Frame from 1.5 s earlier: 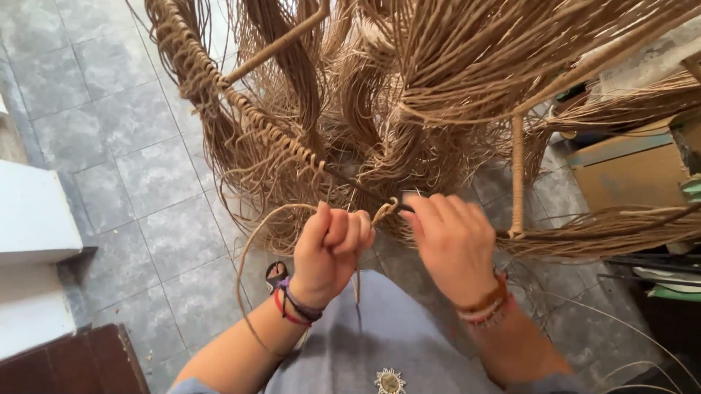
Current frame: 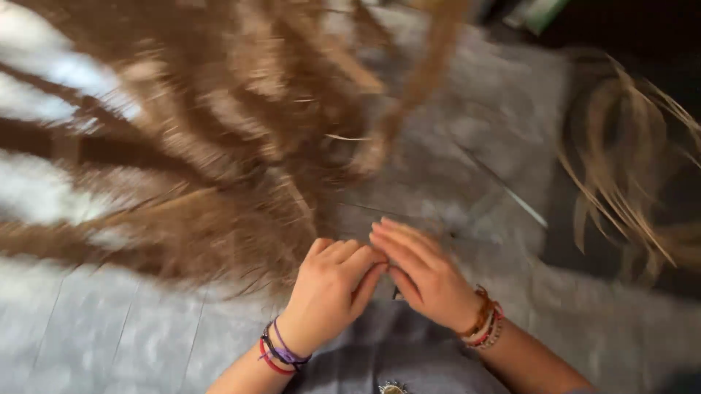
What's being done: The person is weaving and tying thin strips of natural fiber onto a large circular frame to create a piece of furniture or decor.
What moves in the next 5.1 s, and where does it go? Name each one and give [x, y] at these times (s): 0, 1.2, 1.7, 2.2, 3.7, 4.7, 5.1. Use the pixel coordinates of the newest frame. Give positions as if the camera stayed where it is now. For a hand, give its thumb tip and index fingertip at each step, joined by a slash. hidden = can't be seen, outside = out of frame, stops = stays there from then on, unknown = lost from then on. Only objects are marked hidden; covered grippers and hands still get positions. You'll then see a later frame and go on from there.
left hand: [381, 265]/[379, 267] [689, 241]/[690, 247] [666, 223]/[668, 228] outside/[687, 243] outside outside outside
right hand: [389, 266]/[374, 237] [685, 264]/outside [655, 232]/[671, 229] outside outside outside outside

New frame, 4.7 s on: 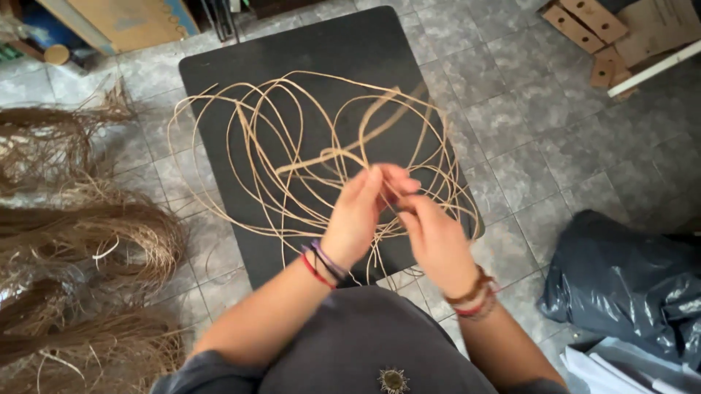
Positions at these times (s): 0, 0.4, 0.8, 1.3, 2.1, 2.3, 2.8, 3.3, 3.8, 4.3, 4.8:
thin tan fiber strand: [386, 199] [386, 190] [375, 195] [389, 222] [404, 232] [396, 261] [381, 285] [388, 331] outside outside outside
left hand: [375, 168]/[402, 171] [325, 137]/[348, 134] [322, 130]/[346, 132] [380, 191]/[403, 200] [415, 291]/[413, 269] [368, 213]/[394, 222] [388, 299]/[420, 300] [404, 358]/[437, 359] outside outside outside
right hand: [403, 213]/[400, 205] [432, 228]/[431, 224] [410, 226]/[411, 216] [399, 253]/[403, 260] [413, 244]/[400, 249] [407, 274]/[404, 291] [386, 311]/[367, 314] [391, 354]/[380, 382] outside outside outside

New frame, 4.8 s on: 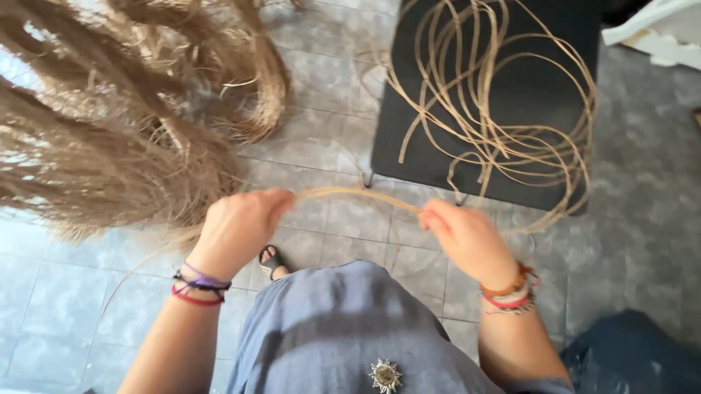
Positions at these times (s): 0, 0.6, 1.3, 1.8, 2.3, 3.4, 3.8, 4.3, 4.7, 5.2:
thin tan fiber strand: [356, 194] [188, 188] [102, 104] [41, 49] outside outside outside outside [29, 20] outside
left hand: [287, 205]/[287, 202] [168, 216]/[148, 152] [86, 108]/[91, 95] outside/[3, 78] outside outside outside outside [85, 128]/[45, 126] [56, 29]/outside
right hand: [427, 218]/[424, 224] [216, 182]/[225, 189] [112, 95]/[131, 106] [84, 7]/[105, 22] outside [30, 25]/[18, 16] outside [5, 10]/[32, 26] [24, 12]/[50, 29] [8, 1]/[43, 22]

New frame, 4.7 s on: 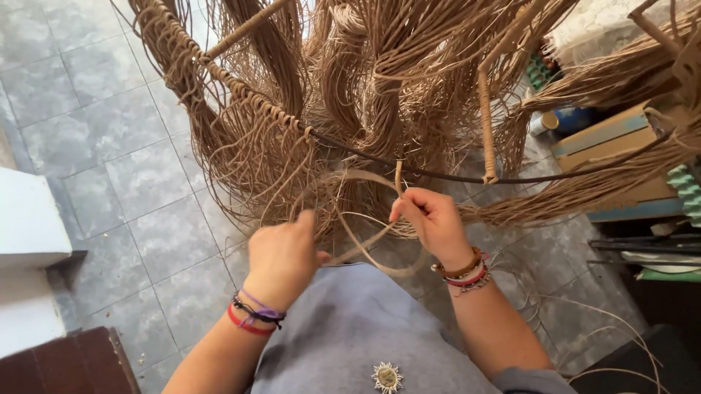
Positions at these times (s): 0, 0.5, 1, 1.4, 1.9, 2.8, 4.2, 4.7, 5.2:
thin tan fiber strand: [386, 186] [401, 195] [406, 185] [387, 191] [394, 192] [383, 185] [352, 179] [352, 174] [339, 175]
left hand: [323, 262]/[304, 237] [409, 270]/[393, 165] [386, 212]/[386, 159] [315, 222]/[315, 234] [352, 213]/[343, 214] [364, 203]/[375, 186] [307, 59]/[309, 115] [295, 48]/[304, 96] [263, 117]/[289, 176]
right hand: [395, 201]/[394, 221] [397, 198]/[397, 221] [407, 191]/[400, 216] [408, 197]/[402, 212] [404, 196]/[406, 223] [378, 196]/[375, 208] [363, 213]/[348, 233] [354, 222]/[356, 253] [323, 222]/[326, 233]

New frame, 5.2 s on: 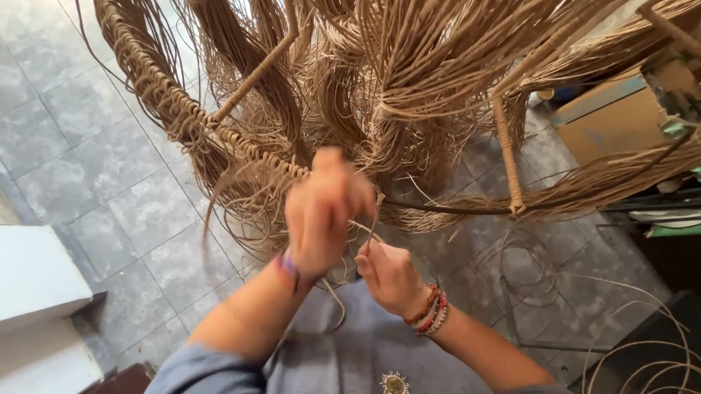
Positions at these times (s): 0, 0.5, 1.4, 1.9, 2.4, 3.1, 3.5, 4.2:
thin tan fiber strand: [375, 217] [364, 218] [316, 210] hidden hidden hidden hidden hidden
left hand: [307, 192]/[335, 238] [315, 213]/[316, 256] [334, 231]/[329, 230] [378, 298]/[390, 300] outside outside outside outside
right hand: [360, 258]/[362, 266] [396, 193]/[410, 198] [320, 176]/[347, 183] [408, 311]/[409, 285] outside outside outside outside

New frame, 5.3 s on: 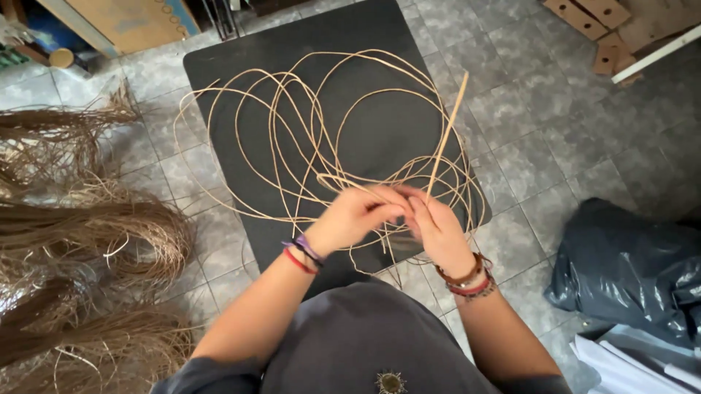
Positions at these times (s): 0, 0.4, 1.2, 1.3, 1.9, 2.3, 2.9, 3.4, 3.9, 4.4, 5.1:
thin tan fiber strand: [405, 205] [389, 191] [402, 208] [385, 205] [357, 250] [317, 296] outside outside outside outside outside
left hand: [408, 210]/[412, 212] [403, 197]/[404, 202] [386, 190]/[392, 199] [418, 225]/[420, 233] [297, 215]/[316, 228] [242, 273]/[265, 285] outside outside outside outside outside
right hand: [415, 196]/[395, 187] [412, 217]/[399, 206] [438, 225]/[420, 221] [430, 223]/[411, 219] [423, 266]/[404, 271] [393, 316]/[377, 316] outside outside outside outside outside

